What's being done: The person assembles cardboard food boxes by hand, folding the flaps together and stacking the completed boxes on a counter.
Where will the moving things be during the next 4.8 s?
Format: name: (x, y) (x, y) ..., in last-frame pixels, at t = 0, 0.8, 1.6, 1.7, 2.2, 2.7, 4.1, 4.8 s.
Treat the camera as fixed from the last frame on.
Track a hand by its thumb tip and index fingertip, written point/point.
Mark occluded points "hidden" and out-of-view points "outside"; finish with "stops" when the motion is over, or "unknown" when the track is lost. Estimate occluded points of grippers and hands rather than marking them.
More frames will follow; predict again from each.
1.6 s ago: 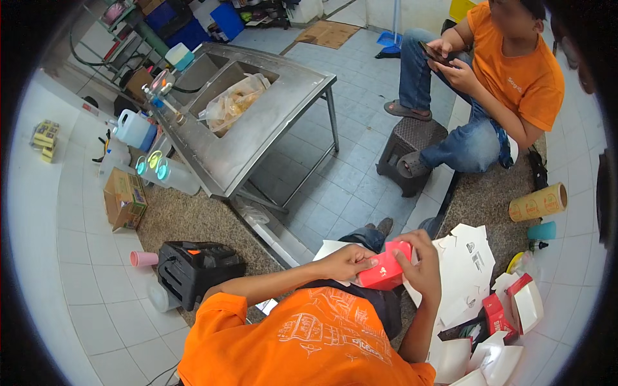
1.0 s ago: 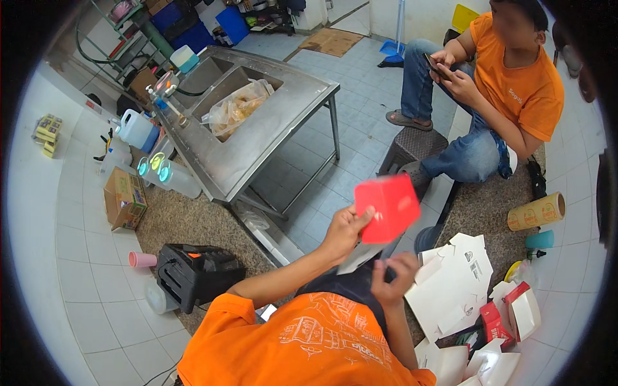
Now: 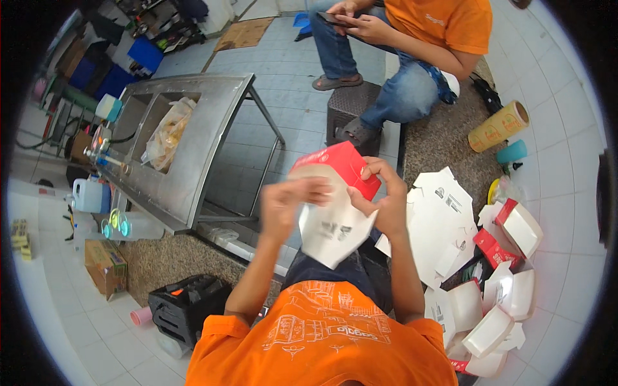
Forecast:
red and white cardboard food box: (336, 188) (368, 208) (518, 341) stops
red and white cardboard food box: (436, 225) (436, 225) (440, 220) (441, 217) (448, 219) (377, 176) (309, 168) (334, 218)
left hand: (298, 184)/(319, 179) (323, 211)/(343, 186) (403, 250)/(410, 246) (413, 244)/(416, 238) (432, 223)/(439, 221) (346, 179)/(350, 166) (309, 182)/(324, 180) (312, 204)/(321, 197)
right hand: (348, 195)/(364, 181) (389, 218)/(393, 204) (500, 305)/(503, 272) (494, 281)/(493, 263) (451, 246)/(456, 240) (378, 230)/(373, 209) (327, 208)/(331, 185) (357, 189)/(349, 177)

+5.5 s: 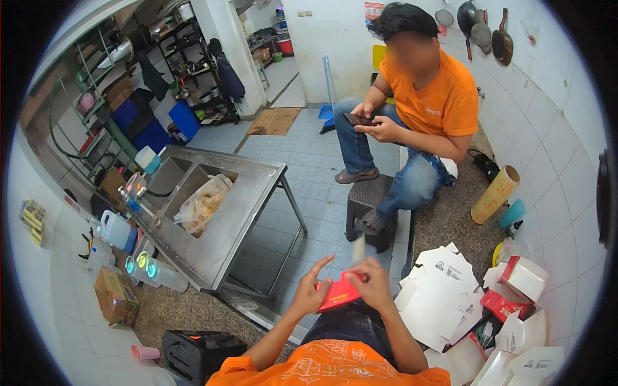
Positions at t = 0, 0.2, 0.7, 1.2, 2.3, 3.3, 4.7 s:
red and white cardboard food box: (342, 289) (343, 297) (349, 257) (351, 301) (363, 304) (319, 258) (370, 276)
left hand: (332, 280)/(331, 256) (334, 281)/(333, 257) (303, 278)/(315, 261) (346, 314)/(348, 312) (348, 302)/(350, 302) (315, 259)/(329, 256) (326, 284)/(348, 269)
right hand: (347, 275)/(348, 271) (341, 294)/(343, 278) (381, 262)/(379, 260) (351, 296)/(346, 281) (347, 287)/(342, 283) (338, 278)/(339, 266) (405, 277)/(407, 264)

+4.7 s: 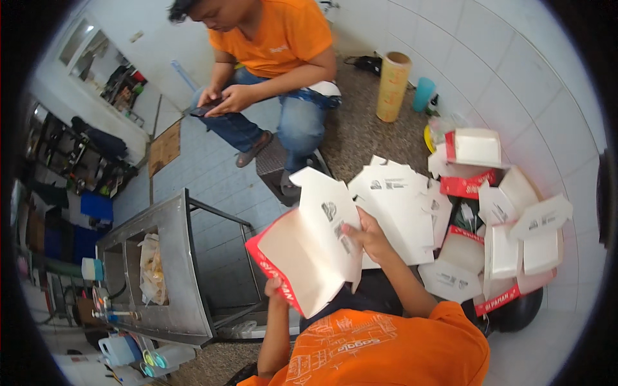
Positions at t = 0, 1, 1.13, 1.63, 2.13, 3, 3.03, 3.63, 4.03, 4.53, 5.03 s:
red and white cardboard food box: (304, 249) (552, 303) stops
red and white cardboard food box: (394, 210) (399, 188) (394, 200) (391, 203) (378, 200) (262, 262) (260, 264) (248, 240) (245, 233) (263, 244) (312, 273)
left hand: (274, 279)/(286, 250) (394, 219)/(377, 223) (387, 212)/(379, 215) (400, 215)/(388, 221) (383, 200)/(366, 211) (253, 253)/(257, 246) (251, 254)/(255, 248) (248, 257)/(258, 241) (247, 261)/(258, 240) (279, 262)/(285, 252) (297, 276)/(297, 259)
right hand: (342, 225)/(339, 209) (435, 210)/(450, 196) (423, 214)/(440, 198) (403, 219)/(434, 204) (423, 222)/(434, 210) (297, 282)/(288, 254) (297, 281)/(287, 255) (287, 272)/(276, 251) (286, 268)/(276, 256) (301, 249)/(289, 233) (308, 265)/(303, 257)

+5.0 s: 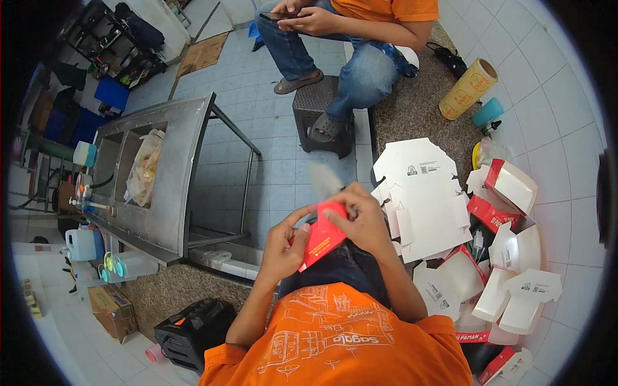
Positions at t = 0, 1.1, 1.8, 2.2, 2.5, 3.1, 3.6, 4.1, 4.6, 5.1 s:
red and white cardboard food box: (324, 230) (326, 247) (328, 242) (326, 239) (319, 243) (272, 197) (269, 204) (316, 215) (311, 199) (551, 245)
left hand: (309, 227)/(315, 209) (318, 264)/(317, 260) (310, 241)/(321, 243) (315, 237)/(318, 238) (323, 249)/(324, 244) (272, 206)/(277, 196) (270, 198)/(292, 195) (243, 211)/(248, 181) (291, 235)/(296, 201) (396, 257)/(413, 228)
right hand: (326, 220)/(323, 209) (322, 231)/(313, 208) (320, 228)/(308, 225) (317, 222)/(310, 221) (312, 232)/(304, 228) (299, 235)/(298, 224) (296, 210)/(289, 202) (332, 193)/(337, 168) (359, 199)/(358, 171) (530, 281)/(532, 257)

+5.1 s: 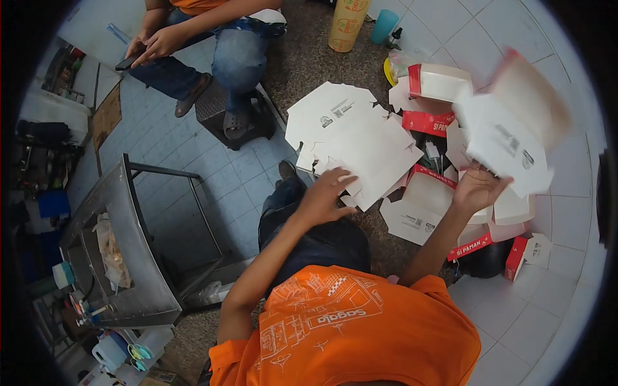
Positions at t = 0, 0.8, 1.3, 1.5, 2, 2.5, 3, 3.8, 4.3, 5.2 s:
red and white cardboard food box: (512, 125) (487, 185) stops
red and white cardboard food box: (352, 140) (351, 133) (370, 135) (272, 152) (184, 209) (173, 208) (254, 233) (242, 244) (225, 216) (271, 244)
left hand: (352, 210)/(354, 175) (370, 183)/(370, 169) (337, 211)/(329, 171) (213, 203)/(227, 169) (190, 219)/(189, 206) (200, 222)/(210, 204) (234, 228)/(238, 217) (228, 232)/(209, 206) (231, 249)/(231, 243) (270, 237)/(279, 246)
right hand: (505, 172)/(496, 146) (434, 158)/(426, 153) (361, 172)/(365, 155) (300, 202)/(290, 177) (233, 223)/(215, 202) (235, 222)/(220, 205) (258, 190)/(250, 172) (257, 261)/(235, 220) (260, 184)/(260, 153) (270, 226)/(262, 223)

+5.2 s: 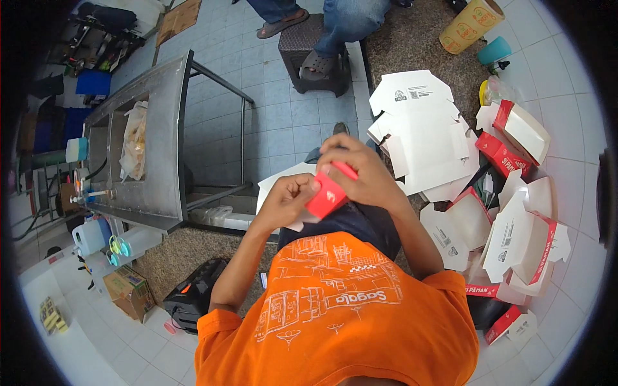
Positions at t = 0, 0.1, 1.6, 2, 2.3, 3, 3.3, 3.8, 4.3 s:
red and white cardboard food box: (326, 191) (325, 200) (318, 128) (345, 191) (315, 124) (589, 196) (565, 178) stops
red and white cardboard food box: (421, 130) (421, 130) (421, 130) (421, 130) (421, 130) (415, 125) (414, 128) (316, 117) (282, 114)
left hand: (320, 185)/(323, 198) (321, 187)/(324, 196) (269, 135)/(293, 126) (237, 174)/(278, 137) (259, 169)/(262, 127) (402, 190)/(413, 181) (402, 188)/(413, 185) (259, 117)/(268, 108) (266, 130)/(273, 120)
right hand: (328, 173)/(321, 167) (324, 171)/(318, 164) (310, 140)/(326, 117) (334, 160)/(317, 107) (396, 133)/(358, 117) (524, 209)/(518, 173) (440, 165)/(445, 155) (353, 165)/(335, 154) (315, 166)/(308, 145)

